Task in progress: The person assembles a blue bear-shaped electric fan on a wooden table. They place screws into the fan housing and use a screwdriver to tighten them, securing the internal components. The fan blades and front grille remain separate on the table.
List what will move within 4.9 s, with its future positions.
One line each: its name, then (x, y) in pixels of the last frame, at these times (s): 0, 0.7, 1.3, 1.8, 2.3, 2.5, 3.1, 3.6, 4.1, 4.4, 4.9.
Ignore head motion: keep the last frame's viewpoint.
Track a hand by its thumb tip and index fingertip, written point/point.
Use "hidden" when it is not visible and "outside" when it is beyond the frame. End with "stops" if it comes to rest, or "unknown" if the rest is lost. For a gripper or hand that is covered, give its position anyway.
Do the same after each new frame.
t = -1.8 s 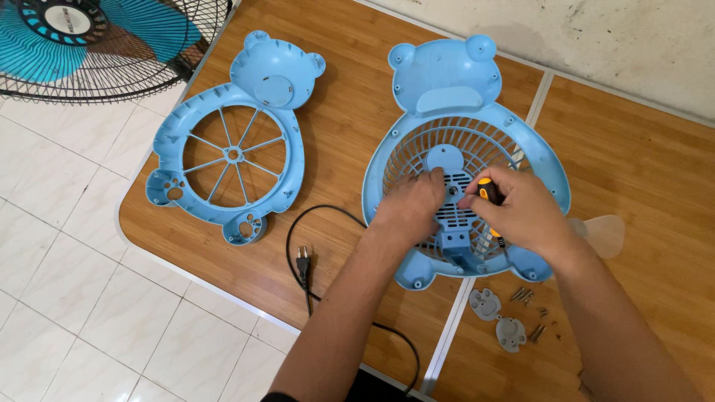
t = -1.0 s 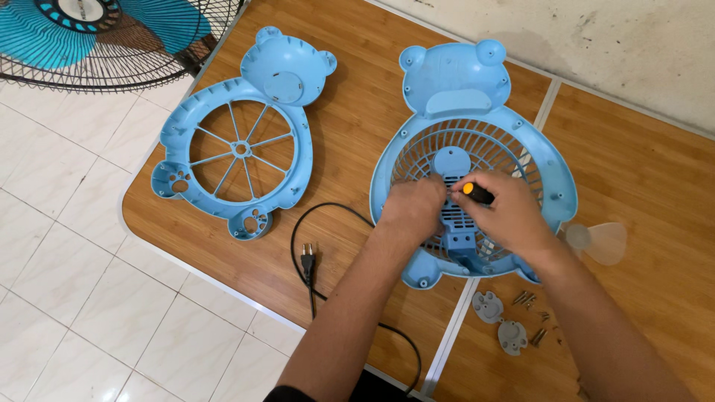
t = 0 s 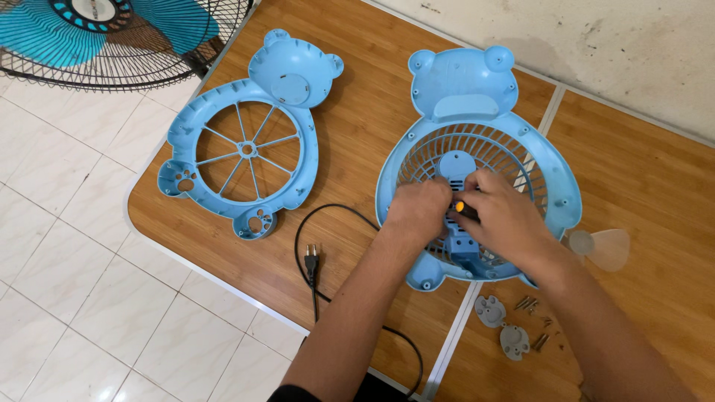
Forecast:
black and yellow screwdriver: (466, 210) (479, 201) (484, 191) (482, 194) (482, 192) (480, 193) (471, 196) (464, 194) (460, 192) (461, 191) (472, 190)
left hand: (440, 231)/(436, 201) (441, 234)/(437, 199) (442, 234)/(436, 197) (441, 233)/(435, 198) (439, 231)/(434, 197) (439, 232)/(434, 197) (409, 201)/(395, 154) (400, 204)/(371, 165) stops
right hand: (456, 219)/(458, 204) (462, 205)/(470, 192) (472, 189)/(481, 181) (469, 191)/(477, 183) (469, 190)/(477, 182) (463, 192)/(475, 180) (461, 204)/(463, 164) (453, 206)/(450, 164) (451, 197)/(450, 165) (451, 199)/(454, 168) (459, 194)/(463, 168)

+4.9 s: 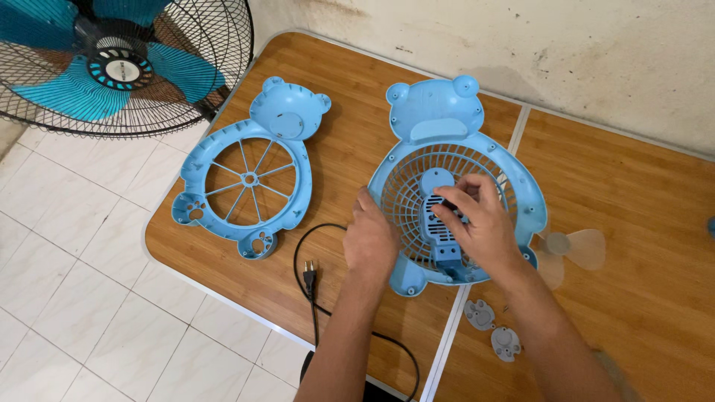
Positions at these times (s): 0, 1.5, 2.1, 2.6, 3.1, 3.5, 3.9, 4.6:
black and yellow screwdriver: (447, 205) (432, 204) (433, 206) (428, 214) (431, 212) (432, 211) (434, 211) (440, 207)
right hand: (436, 210)/(436, 186) (420, 215)/(418, 179) (419, 211)/(425, 179) (423, 212)/(423, 176) (423, 218)/(424, 176) (426, 213)/(428, 173) (428, 210)/(433, 170) (422, 207)/(430, 173)

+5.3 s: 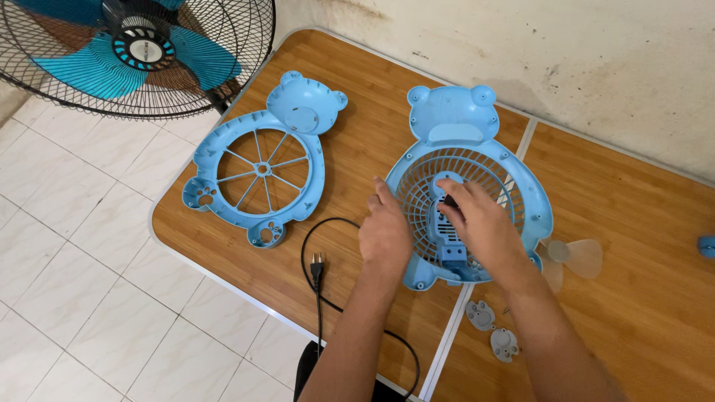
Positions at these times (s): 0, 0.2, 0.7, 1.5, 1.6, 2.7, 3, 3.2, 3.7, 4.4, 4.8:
black and yellow screwdriver: (449, 203) (456, 207) (457, 203) (466, 206) (465, 206) (456, 203) (459, 203) (457, 203) (463, 202) (454, 203) (456, 204)
right hand: (439, 210)/(443, 185) (438, 204)/(455, 186) (440, 206)/(456, 186) (447, 209)/(465, 177) (447, 207)/(466, 184) (447, 213)/(456, 192) (442, 203)/(459, 185) (449, 205)/(459, 169) (448, 205)/(452, 176) (442, 204)/(445, 168) (441, 205)/(448, 172)

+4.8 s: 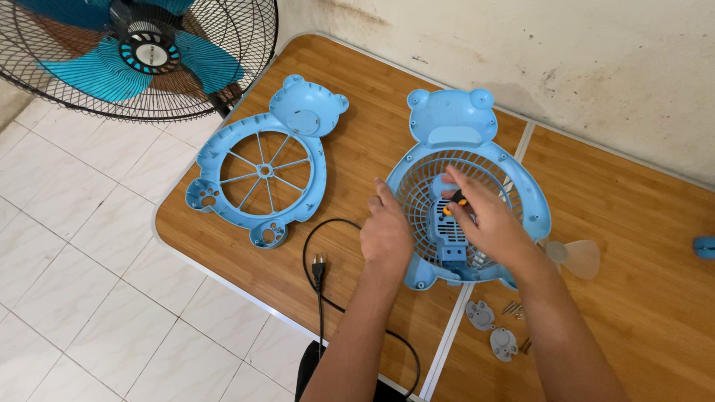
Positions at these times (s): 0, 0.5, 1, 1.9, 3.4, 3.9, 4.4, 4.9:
black and yellow screwdriver: (456, 202) (461, 205) (458, 204) (463, 205) (525, 224) (650, 362) (631, 375) (645, 373)
left hand: (397, 219)/(371, 180) (396, 219)/(371, 179) (396, 221)/(370, 180) (396, 221)/(370, 180) (400, 220)/(370, 180) (464, 265)/(460, 237) (498, 348)/(505, 321) (500, 342)/(504, 315)
right hand: (441, 203)/(448, 170) (445, 204)/(452, 176) (439, 209)/(446, 181) (440, 203)/(456, 171) (510, 203)/(525, 197) (619, 309)/(620, 300) (567, 331)/(593, 318) (564, 340)/(587, 325)

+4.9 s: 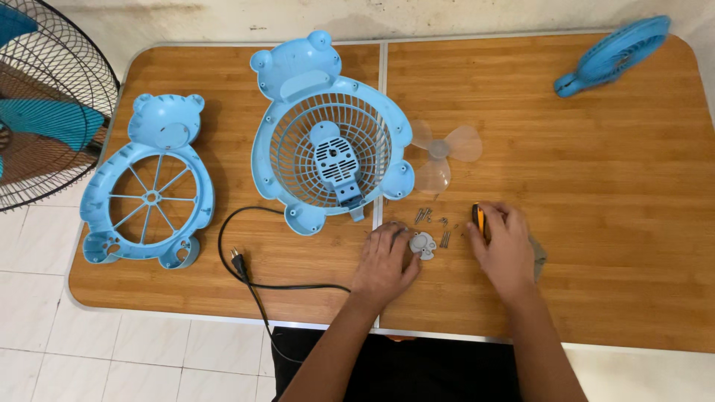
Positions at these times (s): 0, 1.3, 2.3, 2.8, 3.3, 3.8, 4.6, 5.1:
left hand: (417, 256)/(408, 231) (402, 250)/(399, 224) (409, 248)/(383, 207) (418, 248)/(390, 203) (420, 244)/(418, 214) (402, 227)/(407, 196) (412, 227)/(419, 208) (389, 271)/(395, 250)
right hand: (468, 228)/(482, 206) (472, 241)/(474, 235) (446, 200)/(446, 189) (474, 218)/(472, 206) (475, 246)/(475, 226) (473, 248)/(474, 229) (462, 244)/(462, 233) (470, 236)/(471, 229)

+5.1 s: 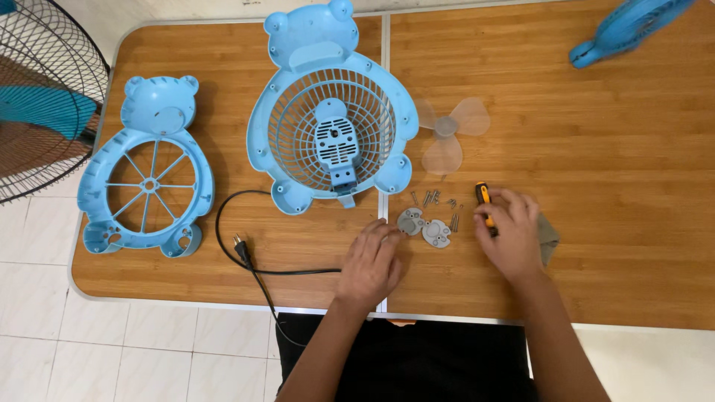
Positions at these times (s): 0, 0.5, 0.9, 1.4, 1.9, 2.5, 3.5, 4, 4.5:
blue bear-shaped rear fan housing with motor: (330, 119) (330, 119) (330, 119) (328, 124) (331, 140) (330, 141) stops
small metal screw: hidden hidden hidden hidden hidden hidden hidden (453, 178) (425, 192)
left hand: (393, 256)/(399, 233) (388, 231)/(392, 215) (367, 201)/(352, 188) (363, 207)/(350, 209) (368, 223)/(359, 225) (368, 224)/(359, 226) (369, 222)/(360, 224) (368, 223)/(359, 225) (364, 227)/(357, 229)
right hand: (477, 217)/(478, 209) (487, 206)/(490, 198) (477, 186)/(479, 179) (465, 191)/(466, 185) (460, 195)/(460, 189) (447, 190)/(445, 181) (440, 197)/(437, 190) (462, 171)/(457, 169) (434, 187)/(427, 178)

